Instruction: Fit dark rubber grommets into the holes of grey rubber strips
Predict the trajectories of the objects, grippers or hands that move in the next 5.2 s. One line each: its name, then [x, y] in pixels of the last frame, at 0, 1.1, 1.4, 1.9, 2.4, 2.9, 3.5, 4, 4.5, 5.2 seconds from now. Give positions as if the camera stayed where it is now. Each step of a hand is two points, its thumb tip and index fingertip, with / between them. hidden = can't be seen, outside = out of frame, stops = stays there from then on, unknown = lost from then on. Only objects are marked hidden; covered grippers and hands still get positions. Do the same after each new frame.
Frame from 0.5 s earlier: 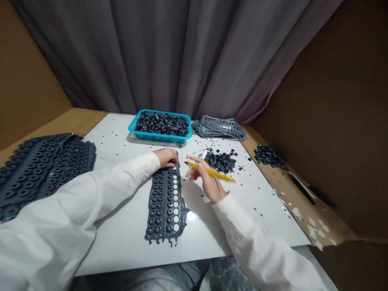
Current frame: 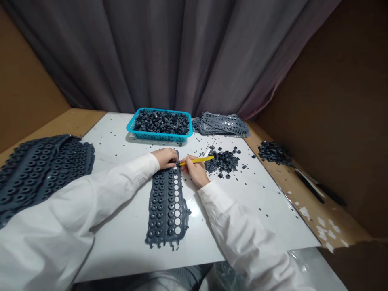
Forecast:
left hand: [175, 165]/[176, 163] [172, 145]/[172, 150] [173, 151]/[175, 152] [176, 147]/[175, 149] [175, 160]/[178, 159] [175, 157]/[176, 160] [175, 161]/[178, 160] [177, 159]/[176, 161] stops

